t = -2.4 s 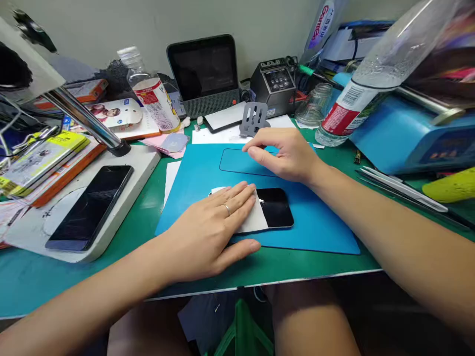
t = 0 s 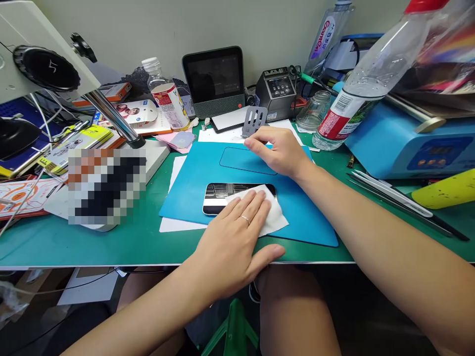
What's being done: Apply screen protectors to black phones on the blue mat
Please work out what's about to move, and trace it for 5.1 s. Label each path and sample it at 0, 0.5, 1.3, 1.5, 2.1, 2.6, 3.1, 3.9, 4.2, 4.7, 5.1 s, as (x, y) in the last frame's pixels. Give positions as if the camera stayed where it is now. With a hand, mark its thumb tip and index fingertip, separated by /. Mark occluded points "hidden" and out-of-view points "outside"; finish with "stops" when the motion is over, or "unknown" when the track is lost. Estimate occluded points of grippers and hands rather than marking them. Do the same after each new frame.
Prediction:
white cleaning wipe: (264, 209) (267, 200) (270, 208) (272, 201) (260, 205) (221, 209) (215, 206) (235, 195) (224, 210) (224, 208) (272, 209)
left hand: (288, 250)/(273, 201) (288, 226)/(273, 189) (303, 245)/(276, 197) (309, 235)/(278, 189) (289, 241)/(263, 195) (243, 239)/(227, 195) (241, 243)/(220, 194) (282, 242)/(240, 183) (267, 269)/(230, 200) (257, 259)/(233, 200) (316, 277)/(278, 203)

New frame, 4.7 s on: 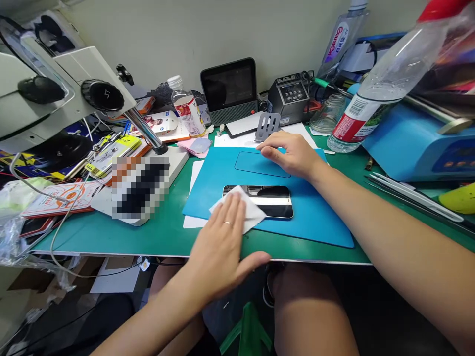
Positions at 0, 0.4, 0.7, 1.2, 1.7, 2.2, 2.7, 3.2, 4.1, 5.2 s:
white cleaning wipe: (241, 209) (287, 211) (234, 208) (284, 208) (278, 214) (239, 205) (275, 220) (266, 214) (244, 198) (243, 170)
left hand: (273, 256)/(249, 201) (331, 275)/(292, 205) (254, 243)/(241, 201) (325, 254)/(290, 197) (320, 275)/(286, 206) (258, 233)/(244, 193) (310, 272)/(283, 212) (303, 251)/(271, 200) (245, 203)/(255, 206) (238, 176)/(237, 174)
right hand: (262, 151)/(256, 156) (262, 152)/(257, 156) (262, 151)/(257, 155) (263, 149)/(257, 155) (263, 149)/(258, 154) (263, 151)/(257, 155) (264, 150)/(257, 154) (267, 145)/(258, 148) (254, 159)/(239, 163) (244, 160)/(251, 175)

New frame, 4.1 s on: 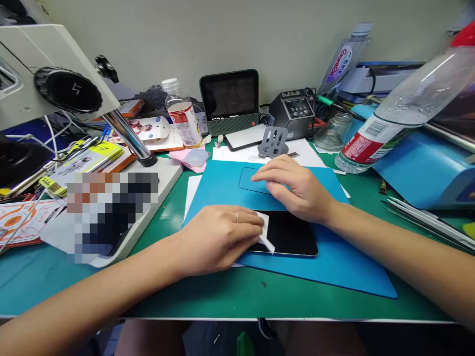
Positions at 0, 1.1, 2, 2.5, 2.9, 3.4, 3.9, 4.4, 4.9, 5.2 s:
white cleaning wipe: (258, 231) (258, 196) (258, 204) (248, 214) (248, 221) (260, 220) (266, 228) (311, 232) (294, 246) (301, 246)
left hand: (261, 239)/(271, 241) (250, 202)/(249, 200) (250, 214)/(251, 183) (237, 198)/(238, 204) (222, 220)/(224, 224) (254, 264)/(271, 229) (268, 337)/(286, 236) (338, 349)/(330, 246) outside/(313, 261) outside/(318, 254)
right hand: (269, 181)/(250, 185) (264, 187)/(268, 203) (261, 188)/(270, 204) (255, 203)/(259, 201) (270, 211)/(268, 218) (268, 204)/(258, 206) (269, 193)/(256, 192) (289, 187)/(265, 190) (296, 184)/(265, 190) (297, 179)/(266, 187)

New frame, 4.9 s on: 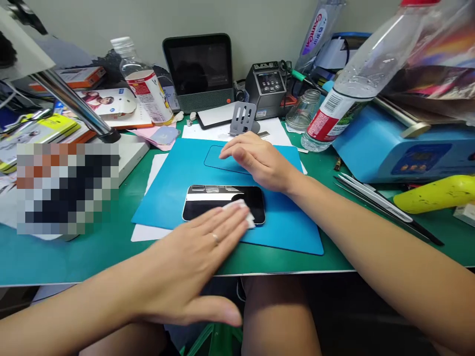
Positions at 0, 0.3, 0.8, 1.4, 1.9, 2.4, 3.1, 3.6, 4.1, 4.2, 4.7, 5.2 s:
white cleaning wipe: (240, 214) (245, 213) (252, 204) (189, 207) (186, 213) (248, 185) (245, 189) (240, 188) (198, 194) (188, 188) (249, 186) (194, 192)
left hand: (240, 329)/(255, 225) (249, 327)/(259, 219) (277, 311)/(264, 209) (218, 272)/(203, 204) (223, 282)/(199, 212) (301, 238)/(261, 187) (293, 241)/(256, 187) (298, 247)/(251, 188) (233, 240)/(210, 190) (223, 221)/(198, 182) (335, 236)/(266, 183) (224, 232)/(202, 189)
right hand: (235, 152)/(221, 164) (237, 147)/(221, 160) (236, 146)/(219, 160) (234, 143)/(219, 158) (235, 145)/(218, 159) (247, 139)/(222, 154) (234, 149)/(225, 152) (235, 146)/(227, 145) stops

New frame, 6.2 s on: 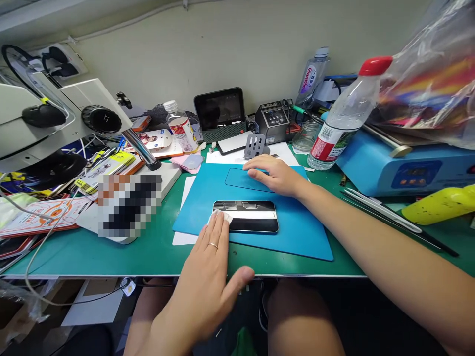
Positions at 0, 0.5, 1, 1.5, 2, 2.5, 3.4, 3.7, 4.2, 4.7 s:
white cleaning wipe: (222, 218) (264, 221) (251, 213) (237, 210) (252, 216) (250, 216) (220, 210) (213, 219) (214, 220) (218, 222)
left hand: (248, 265)/(231, 219) (326, 289)/(279, 221) (314, 267)/(266, 211) (285, 257)/(252, 208) (299, 275)/(266, 217) (293, 273)/(265, 218) (262, 255)/(234, 207) (234, 264)/(225, 218) (232, 270)/(228, 222) (231, 262)/(230, 221)

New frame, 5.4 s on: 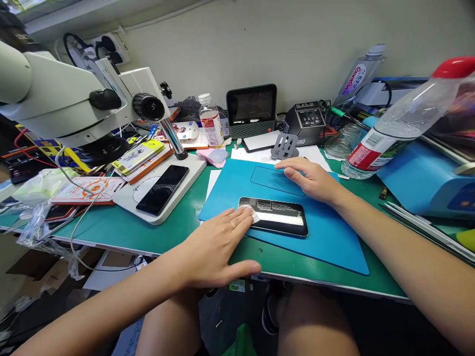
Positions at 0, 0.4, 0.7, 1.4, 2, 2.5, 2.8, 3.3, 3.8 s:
white cleaning wipe: (249, 214) (266, 204) (254, 215) (239, 179) (238, 180) (238, 180) hidden hidden hidden
clear glass screen protector: (278, 181) (278, 181) (278, 181) (272, 173) (269, 177) (266, 173) (267, 174) stops
left hand: (262, 267)/(258, 215) (280, 255)/(277, 210) (242, 230)/(263, 224) (262, 187)/(248, 159) (265, 192)/(251, 163) (260, 179)/(246, 168) (255, 171)/(241, 176) (256, 171)/(239, 184) (255, 171)/(237, 189)
right hand: (284, 170)/(273, 170) (278, 175)/(272, 167) (272, 188)/(271, 163) (276, 181)/(271, 162) (275, 187)/(268, 177) (276, 188)/(268, 165) (279, 180)/(271, 172) (282, 172)/(280, 176) (282, 173)/(282, 173)

